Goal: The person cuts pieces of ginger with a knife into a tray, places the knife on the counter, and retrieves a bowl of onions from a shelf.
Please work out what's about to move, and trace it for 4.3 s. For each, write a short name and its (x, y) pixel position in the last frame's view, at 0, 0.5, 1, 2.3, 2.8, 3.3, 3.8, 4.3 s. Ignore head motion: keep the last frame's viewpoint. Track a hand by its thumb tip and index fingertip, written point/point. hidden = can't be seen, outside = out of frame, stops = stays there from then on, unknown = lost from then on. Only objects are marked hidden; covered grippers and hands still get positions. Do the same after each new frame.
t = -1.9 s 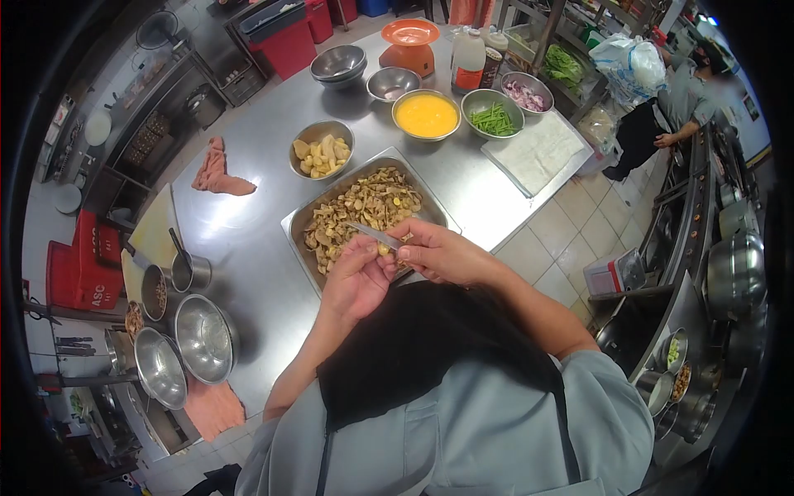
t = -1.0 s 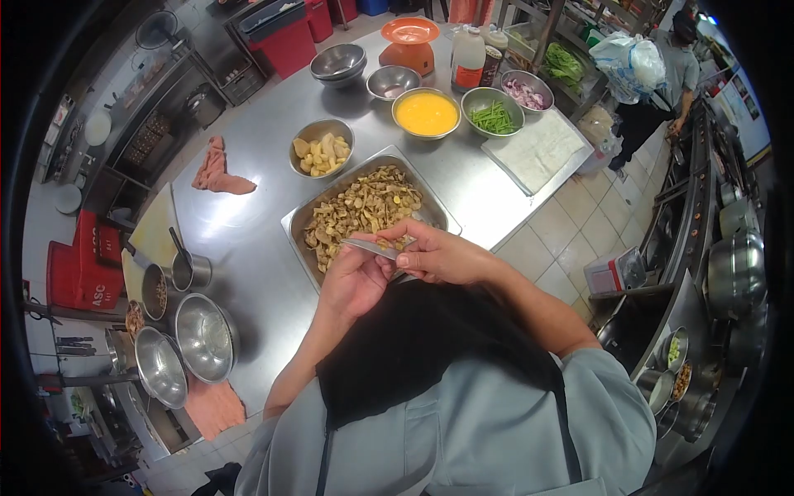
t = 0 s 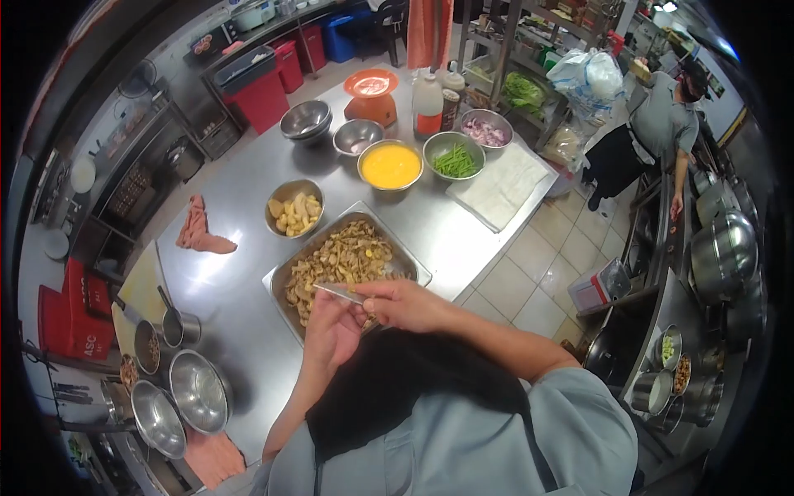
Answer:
small steel knife: (349, 295) (353, 301) (352, 296) (347, 302) (355, 280) (348, 303) (356, 280) (344, 302)
small piece of ginger: hidden hidden hidden (345, 290) (346, 297) (351, 311) (345, 295) (344, 293)
right hand: (369, 306)/(345, 285) (371, 310)/(348, 284) (371, 306)/(348, 281) (367, 310)/(349, 285) (373, 293)/(360, 274) (365, 312)/(349, 291) (376, 296)/(362, 280) (366, 311)/(347, 289)

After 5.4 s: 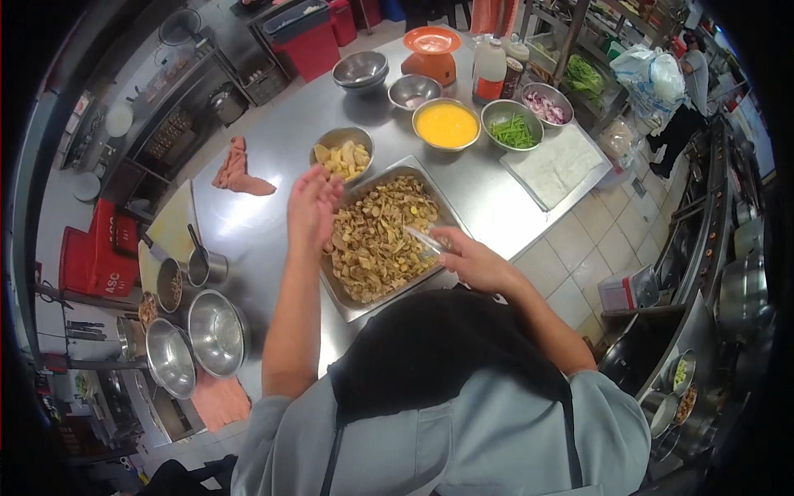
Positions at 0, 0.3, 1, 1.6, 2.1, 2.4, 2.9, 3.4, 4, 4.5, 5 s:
small steel knife: (429, 242) (452, 232) (455, 226) (473, 210) (476, 214) (456, 195) (469, 191) stops
rectangular steel tray of ginger peels: (385, 238) (385, 238) (385, 238) (384, 233) (371, 250) (359, 249) (350, 248) stops
left hand: (320, 175)/(320, 167) (379, 229)/(376, 220) (425, 249)/(436, 234) (341, 255)/(321, 235) (308, 283)/(297, 271) (299, 284)/(290, 276) (301, 335)/(314, 333) (414, 331)/(431, 320) (411, 332)/(418, 330) (387, 275)/(364, 259) (421, 331)/(417, 320)
right hand: (441, 258)/(434, 231) (454, 249)/(456, 221) (458, 245)/(463, 221) (473, 231)/(473, 204) (486, 226)/(481, 210) (471, 202)/(467, 186) (461, 271)/(465, 240) (443, 359)/(417, 348) (434, 327)/(425, 325) (494, 211)/(495, 187) (497, 212)/(497, 190)

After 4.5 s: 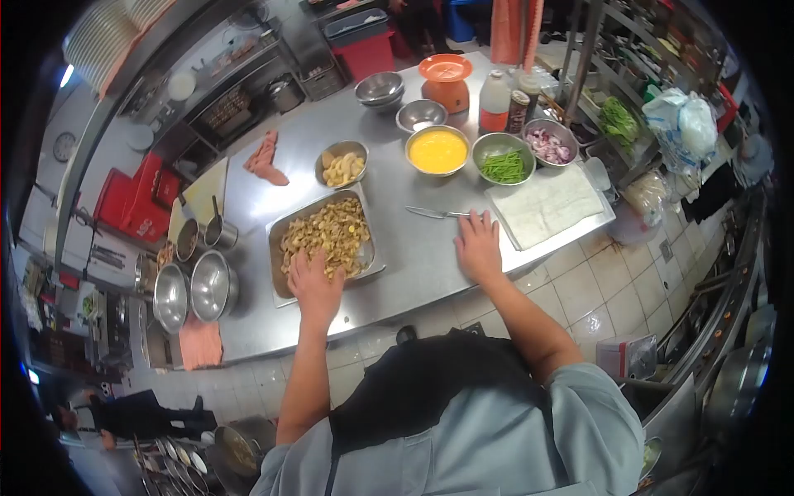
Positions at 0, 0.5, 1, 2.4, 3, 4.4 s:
steel bowl of peeled ginger: (341, 165) (341, 165) (341, 165) (293, 163) stops
left hand: (336, 272)/(320, 254) (362, 331)/(361, 319) (363, 276)/(355, 270) (284, 174)/(283, 187) (486, 268)/(481, 252) (495, 246)/(486, 234)
right hand: (460, 240)/(464, 217) (461, 241)/(466, 220) (461, 243)/(463, 222) (462, 242)/(463, 220) (554, 290)/(554, 272) (624, 216)/(620, 217)

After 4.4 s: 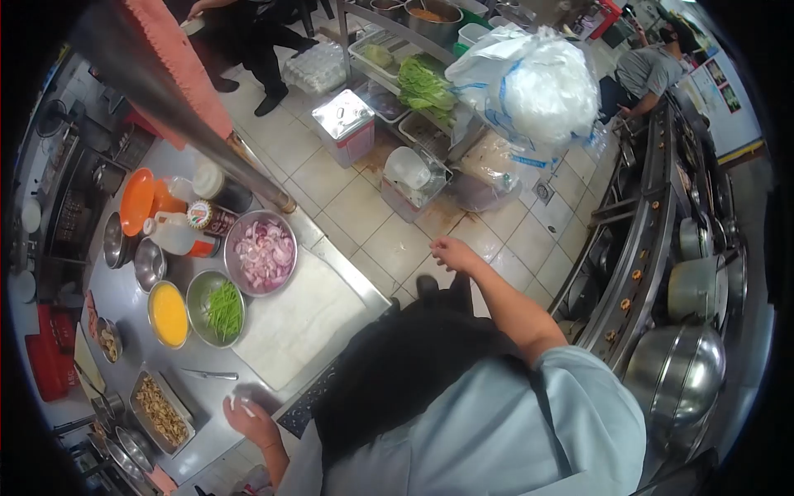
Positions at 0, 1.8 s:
left hand: (249, 403)/(238, 394) (220, 135)/(199, 143)
right hand: (433, 251)/(431, 248) (385, 126)/(383, 124)

